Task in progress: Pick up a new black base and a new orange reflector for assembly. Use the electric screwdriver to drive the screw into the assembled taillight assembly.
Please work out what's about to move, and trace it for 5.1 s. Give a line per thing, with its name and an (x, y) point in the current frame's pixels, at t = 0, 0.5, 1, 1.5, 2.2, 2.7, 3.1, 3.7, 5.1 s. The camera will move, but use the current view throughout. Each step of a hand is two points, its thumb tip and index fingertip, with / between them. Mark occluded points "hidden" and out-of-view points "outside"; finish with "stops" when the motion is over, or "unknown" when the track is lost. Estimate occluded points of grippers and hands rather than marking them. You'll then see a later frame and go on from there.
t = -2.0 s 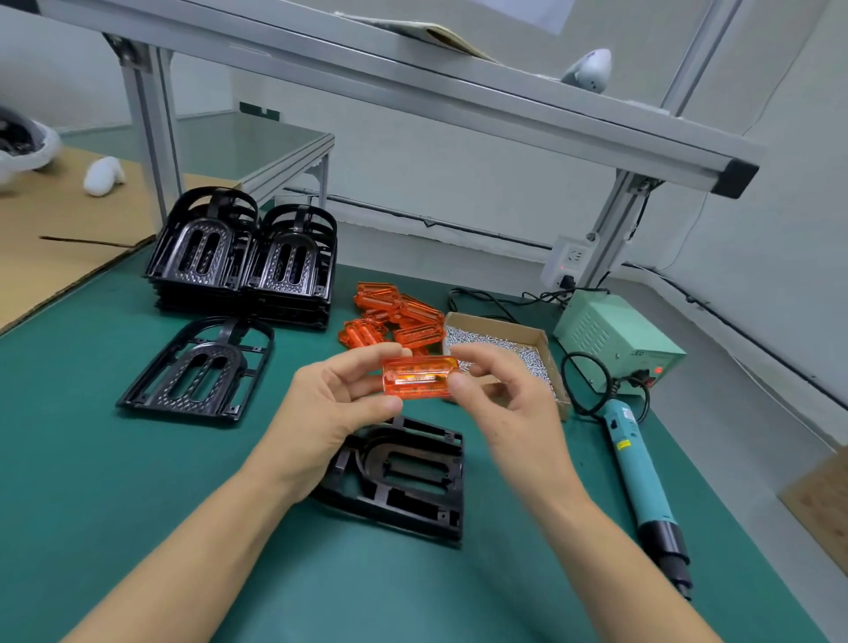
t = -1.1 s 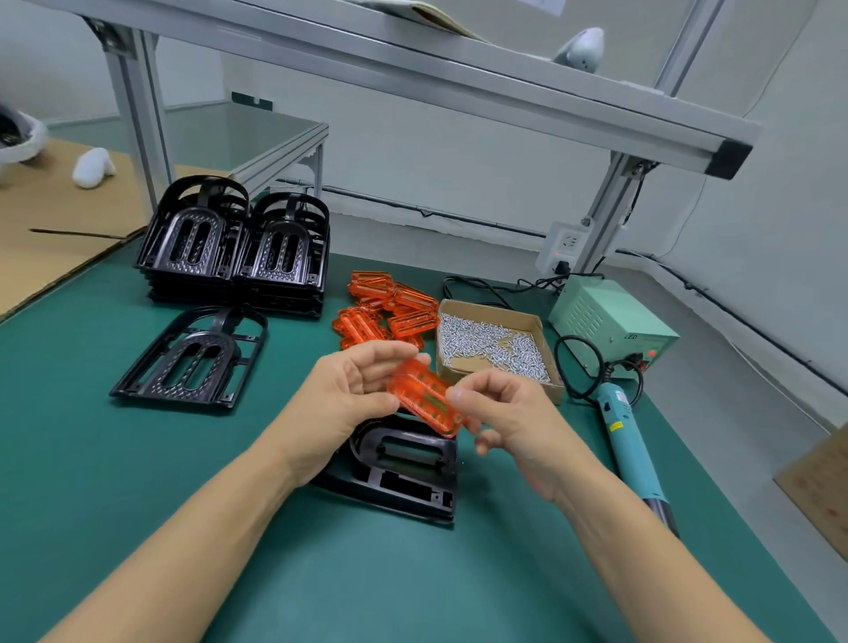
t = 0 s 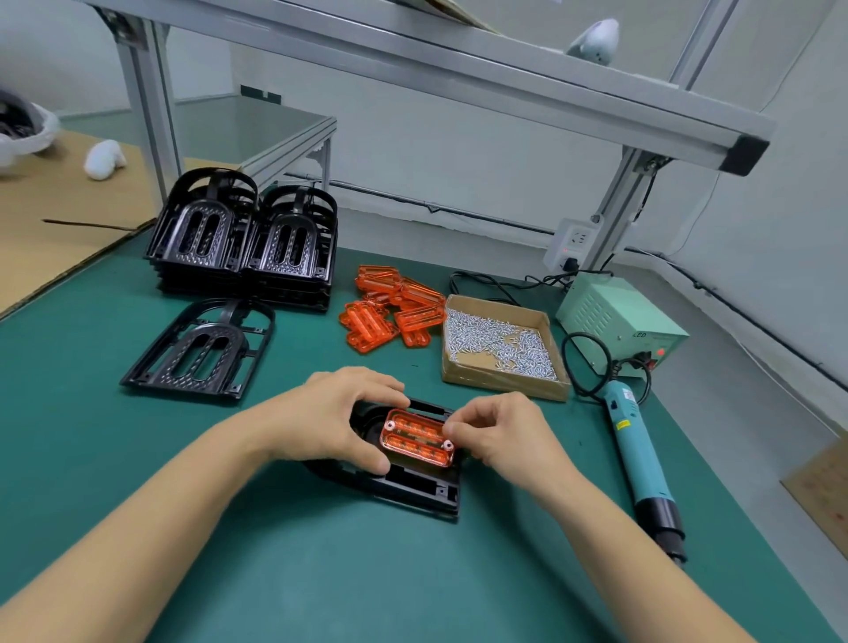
orange reflector: (417, 439) (417, 448) (418, 450) (424, 449) (435, 449) stops
teal electric screwdriver: (640, 461) (640, 461) (640, 461) (639, 459) (697, 416) (728, 366) (703, 365) (700, 368) (693, 333)
left hand: (391, 469)/(418, 401) (408, 450)/(412, 412) (411, 441)/(418, 415) (413, 436)/(415, 414) (486, 349)/(495, 351) (505, 368)/(508, 372) (497, 364)/(499, 373) (511, 370)/(508, 376) (459, 383)/(471, 372)
right hand: (441, 426)/(443, 436) (438, 431)/(450, 441) (443, 440)/(442, 445) (592, 417)/(622, 387) (648, 411)/(652, 394) (659, 341)/(689, 335) (637, 339)/(667, 344) (632, 342)/(661, 347) (643, 291)/(660, 303)

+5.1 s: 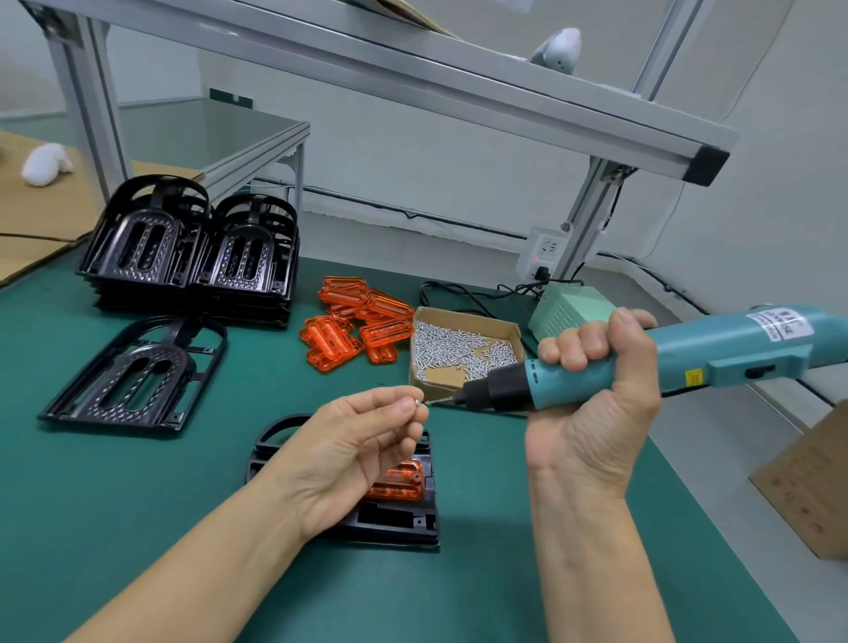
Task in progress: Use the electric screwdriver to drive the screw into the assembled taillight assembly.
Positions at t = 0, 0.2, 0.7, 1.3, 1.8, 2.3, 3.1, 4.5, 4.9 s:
black plastic base: (364, 501) (364, 501) (364, 501) (364, 501) (364, 501) (353, 485) stops
teal electric screwdriver: (656, 363) (653, 362) (649, 364) (637, 365) (634, 364) (563, 352) (520, 336) (503, 331) (489, 336)
small silver screw: (423, 403) (425, 404) (424, 404) (422, 405) (426, 404) (429, 467) (423, 471) stops
left hand: (417, 410)/(430, 398) (421, 413)/(435, 400) (421, 416)/(434, 404) (420, 417)/(428, 407) (420, 411)/(431, 386) (408, 548)/(430, 480) (404, 536)/(430, 475) stops
right hand: (605, 311)/(623, 324) (602, 310)/(620, 321) (594, 315)/(615, 323) (578, 322)/(601, 328) (580, 319)/(600, 324) (497, 342)/(516, 333) (451, 342)/(468, 324) (435, 352)/(454, 335) (417, 363)/(433, 340)

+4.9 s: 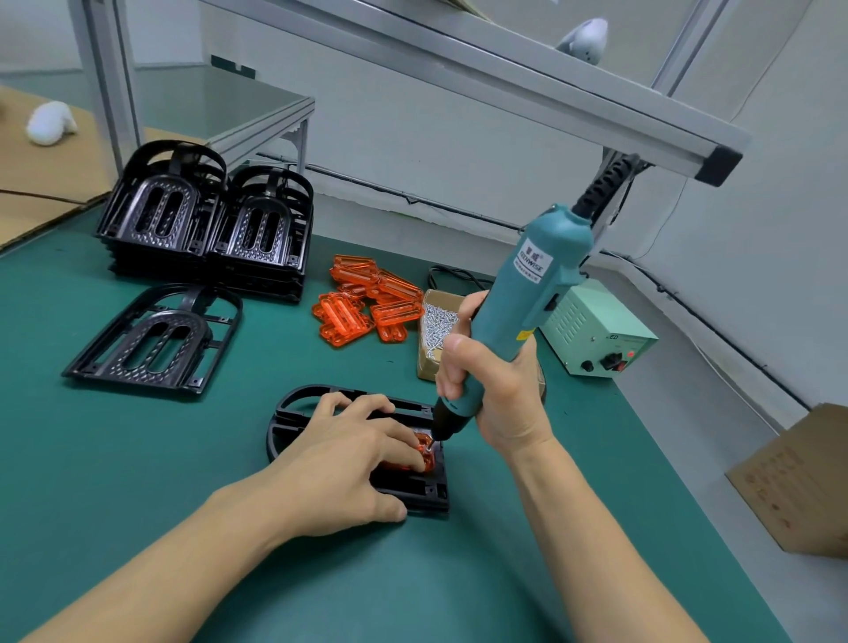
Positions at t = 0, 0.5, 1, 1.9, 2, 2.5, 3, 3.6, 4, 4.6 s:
orange reflector: (416, 452) (413, 452) (397, 449) stops
teal electric screwdriver: (513, 316) (638, 357) (645, 383) (634, 383) (632, 383) (632, 381) (641, 375) (619, 324) (600, 321) (592, 325)
small silver screw: hidden hidden hidden hidden hidden hidden (398, 328) (386, 365) (381, 364) (380, 369)
left hand: (416, 504)/(439, 454) (419, 507)/(435, 458) (463, 337)/(466, 339) (436, 341)/(435, 350) (438, 347)/(434, 351) (458, 345)/(464, 352) (392, 342)/(397, 325) (380, 374)/(388, 371) (380, 371)/(388, 367) (377, 380)/(385, 374)
right hand: (442, 337)/(458, 316) (574, 328)/(598, 322) (591, 350)/(613, 347) (580, 352)/(601, 352) (580, 352)/(600, 352) (577, 351)/(598, 352) (587, 341)/(611, 342) (562, 282)/(584, 284) (541, 281)/(565, 278) (529, 290)/(554, 285)

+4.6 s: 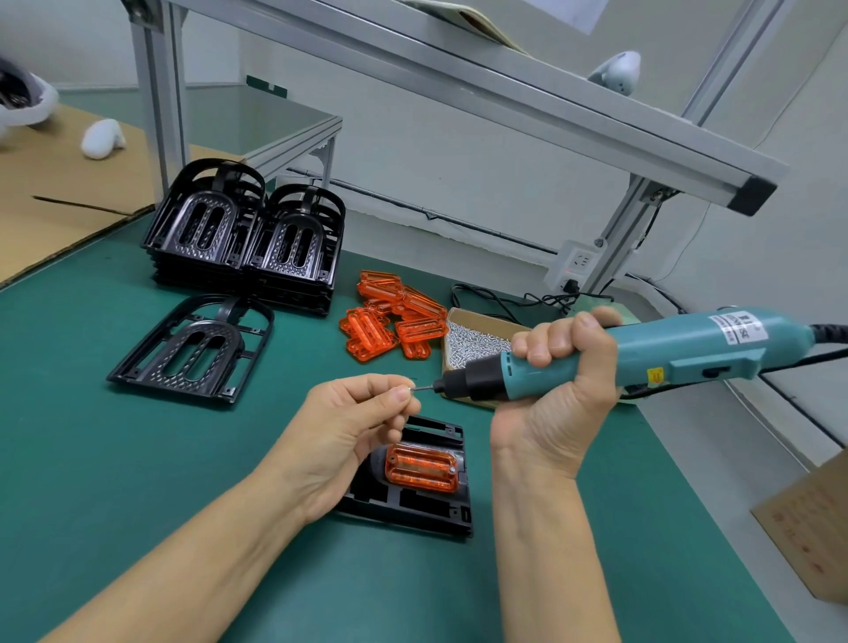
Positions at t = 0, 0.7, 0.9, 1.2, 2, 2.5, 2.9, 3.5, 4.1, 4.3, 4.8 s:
teal electric screwdriver: (629, 355) (578, 349) (543, 344) (513, 336) (474, 320) (473, 319) (441, 319) (514, 341) (724, 382) (698, 437) (649, 497)
small silver screw: (411, 388) (411, 433) (401, 451) (391, 457) hidden hidden hidden hidden hidden hidden hidden
left hand: (408, 399)/(415, 393) (417, 440)/(412, 389) (402, 508)/(408, 415) (400, 506)/(407, 407) (401, 508)/(407, 408) (401, 507)/(407, 409) (402, 504)/(401, 410) (400, 511)/(409, 413) stops
right hand: (566, 318)/(590, 314) (518, 327)/(539, 317) (480, 331)/(500, 320) (455, 334)/(472, 317) (417, 335)/(433, 306) (408, 339)/(428, 314) (385, 362)/(395, 326) (449, 353)/(467, 328) (656, 348)/(678, 363) (667, 382)/(666, 409) (614, 447)/(643, 473)

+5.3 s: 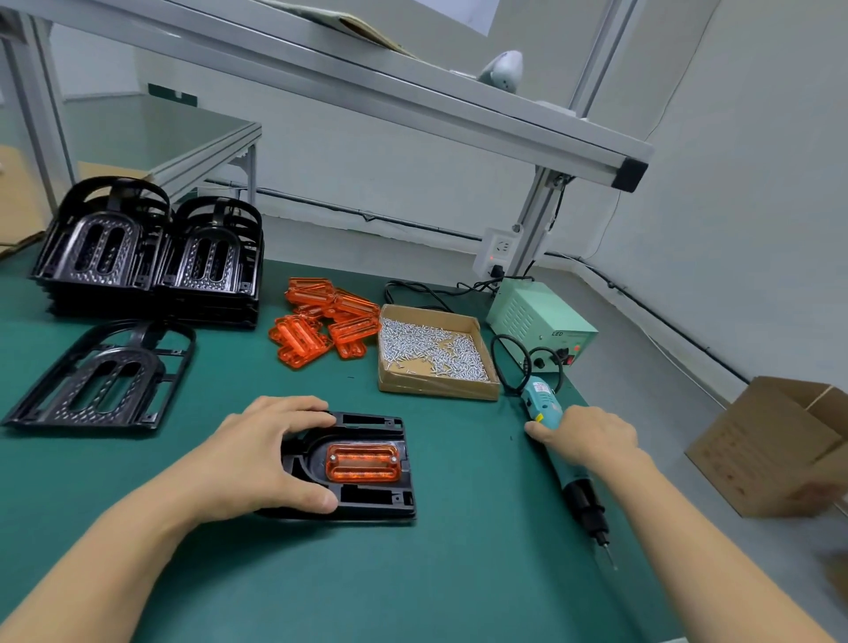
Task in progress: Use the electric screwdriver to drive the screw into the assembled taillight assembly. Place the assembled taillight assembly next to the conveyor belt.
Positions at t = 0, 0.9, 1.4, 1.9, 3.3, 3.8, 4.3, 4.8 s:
black plastic base: (334, 467) (337, 469) (330, 471) (326, 454) outside outside outside outside
orange reflector: (363, 463) (363, 463) (362, 464) (347, 460) outside outside outside outside
teal electric screwdriver: (562, 451) (544, 443) stops
left hand: (335, 510)/(346, 411) (335, 515)/(331, 389) (309, 511)/(298, 397) (272, 463)/(239, 374) outside outside unknown
right hand: (528, 417)/(568, 436) (359, 430)/(357, 377) (351, 437)/(339, 395) (348, 434)/(353, 410) outside outside outside outside

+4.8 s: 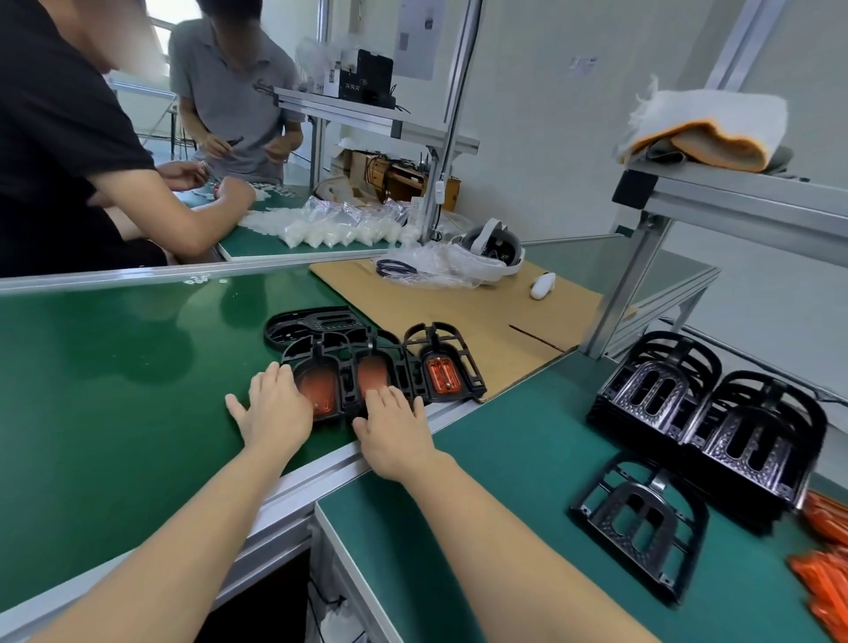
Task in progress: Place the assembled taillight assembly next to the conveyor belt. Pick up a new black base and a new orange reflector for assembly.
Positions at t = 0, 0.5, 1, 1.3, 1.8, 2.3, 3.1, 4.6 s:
black plastic base: (641, 522) (641, 522) (641, 522) (641, 522) (657, 517) (730, 555) outside outside
left hand: (285, 394)/(287, 374) (383, 364)/(374, 328) (518, 426)/(509, 389) (533, 436)/(523, 402) (616, 498)/(604, 461) (666, 539)/(662, 494) (821, 585)/(823, 594) outside/(817, 634)
right hand: (359, 413)/(369, 392) (448, 420)/(459, 384) (601, 506)/(616, 464) (630, 536)/(645, 494) (628, 545)/(645, 503) (749, 602)/(767, 541) outside outside

